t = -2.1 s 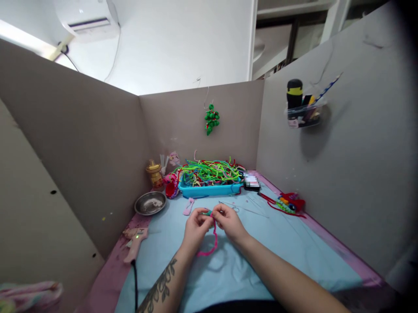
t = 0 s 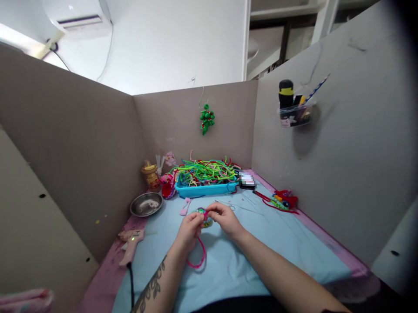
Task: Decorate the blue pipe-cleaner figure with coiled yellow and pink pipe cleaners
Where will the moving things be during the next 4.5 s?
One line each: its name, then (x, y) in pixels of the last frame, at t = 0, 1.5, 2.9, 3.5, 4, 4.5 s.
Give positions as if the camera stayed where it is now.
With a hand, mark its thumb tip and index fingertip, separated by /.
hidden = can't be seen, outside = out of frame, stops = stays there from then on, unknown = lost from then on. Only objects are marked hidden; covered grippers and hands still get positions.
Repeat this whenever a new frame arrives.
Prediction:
pink pipe cleaner: (201, 240) (204, 235) (204, 218) (203, 217) (206, 218) (207, 217)
left hand: (205, 215)/(203, 222) (204, 213)/(203, 218) (204, 217)/(202, 220) (204, 213)/(203, 212) (207, 216)/(204, 216) (207, 220)/(209, 221)
right hand: (208, 213)/(207, 212) (204, 215)/(204, 215) (209, 220)/(205, 217) (208, 213)/(208, 218) (211, 215)/(211, 220) (211, 216)/(211, 221)

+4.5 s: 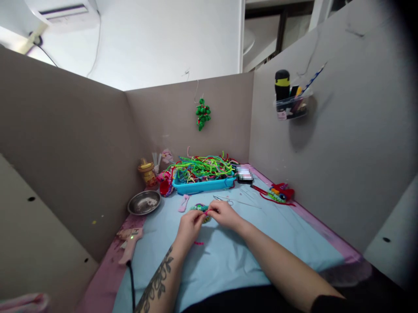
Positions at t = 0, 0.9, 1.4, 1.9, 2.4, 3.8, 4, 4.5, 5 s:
left hand: (205, 216)/(207, 217) (204, 211)/(203, 217) (208, 213)/(204, 220) (205, 213)/(204, 219) (205, 215)/(204, 219) (204, 215)/(204, 218) (205, 217)/(204, 214) (202, 212)/(201, 215) (205, 212)/(203, 208)
right hand: (209, 212)/(209, 216) (203, 210)/(202, 211) (208, 208)/(206, 211) (207, 206)/(206, 206) (208, 205)/(209, 208) (209, 208)/(208, 212) (209, 213)/(209, 214) (207, 212)/(204, 211) (207, 208)/(208, 212)

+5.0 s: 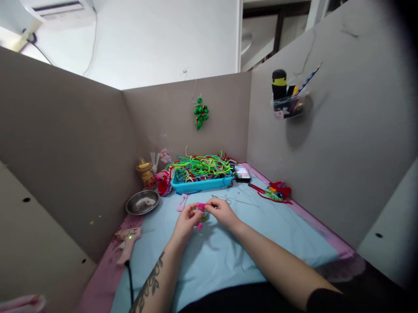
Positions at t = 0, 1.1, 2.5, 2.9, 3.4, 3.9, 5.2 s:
pink pipe cleaner: (201, 208) (202, 210) (203, 215) (199, 211) (191, 191) (194, 207) (196, 211)
left hand: (203, 211)/(202, 207) (201, 211)/(198, 216) (203, 220)/(202, 216) (200, 213)/(196, 215) (192, 201)/(188, 201) (197, 212)/(191, 211) (195, 209)/(194, 208)
right hand: (205, 206)/(207, 211) (205, 209)/(206, 213) (207, 217)/(205, 217) (200, 214)/(198, 215) (192, 194)/(194, 199) (201, 207)/(200, 210) (201, 210)/(200, 213)

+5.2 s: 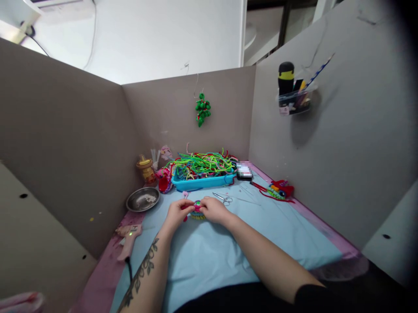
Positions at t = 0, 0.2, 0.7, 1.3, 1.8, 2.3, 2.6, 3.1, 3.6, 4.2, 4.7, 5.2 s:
pink pipe cleaner: (197, 209) (196, 206) (195, 206) (194, 203) (194, 200) (201, 197) (201, 198) (201, 199) (199, 201) (201, 199) (201, 201) (199, 204)
left hand: (195, 207)/(195, 206) (195, 205)/(193, 205) (194, 204)/(191, 203) (192, 201)/(189, 200) (191, 199)/(188, 198) (197, 202)/(195, 201) (198, 207)/(197, 208) (195, 205)/(195, 210) (193, 202)/(188, 198) (197, 205)/(199, 200) (197, 206)/(199, 203) (198, 206)/(198, 203)
right hand: (202, 208)/(201, 211) (199, 207)/(197, 208) (200, 208)/(193, 206) (198, 204)/(195, 203) (195, 203)/(194, 197) (198, 198)/(200, 202) (199, 200)/(200, 203) (200, 201)/(201, 204) (197, 205)/(198, 208) (196, 203)/(199, 206) (198, 206)/(202, 206) (200, 202)/(201, 200)

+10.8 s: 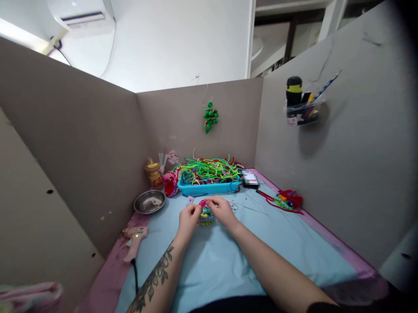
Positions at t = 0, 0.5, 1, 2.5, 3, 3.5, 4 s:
left hand: (201, 206)/(201, 214) (203, 208)/(203, 214) (202, 207)/(200, 206) (199, 206)/(196, 204) (201, 205)/(198, 204) (202, 207)/(202, 213) (202, 206)/(201, 213)
right hand: (208, 200)/(204, 203) (208, 203)/(204, 202) (203, 207)/(203, 206) (201, 208)/(205, 210) (203, 206)/(205, 208) stops

